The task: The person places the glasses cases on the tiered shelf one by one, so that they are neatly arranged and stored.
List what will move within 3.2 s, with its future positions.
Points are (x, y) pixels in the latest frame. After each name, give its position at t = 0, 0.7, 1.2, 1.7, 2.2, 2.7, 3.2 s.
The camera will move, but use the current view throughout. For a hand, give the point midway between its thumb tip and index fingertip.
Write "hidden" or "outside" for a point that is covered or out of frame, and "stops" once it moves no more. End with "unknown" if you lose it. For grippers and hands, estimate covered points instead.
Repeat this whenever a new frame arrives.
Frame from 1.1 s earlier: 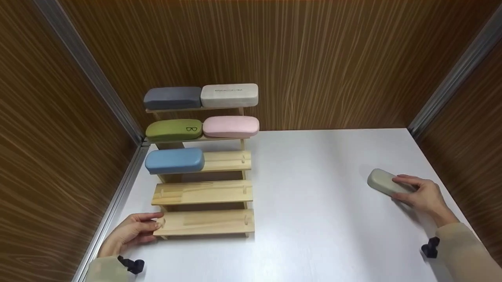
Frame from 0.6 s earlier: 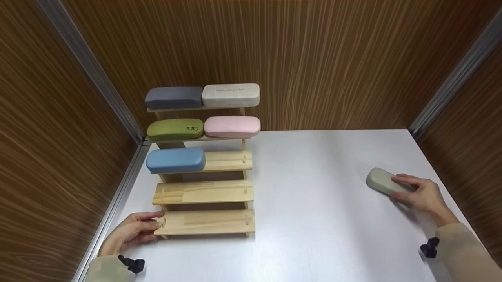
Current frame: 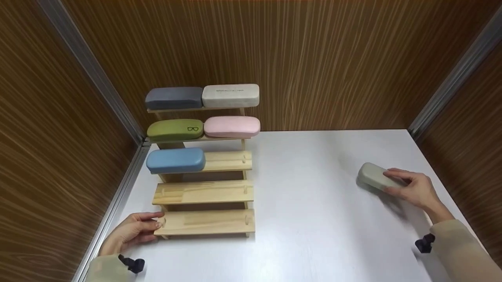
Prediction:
pale gray-green glasses case: (382, 179) (361, 173) (344, 173) (329, 169) (312, 158) (288, 155) (261, 156)
right hand: (388, 179) (367, 174) (350, 174) (336, 168) (318, 159) (295, 155) (268, 155)

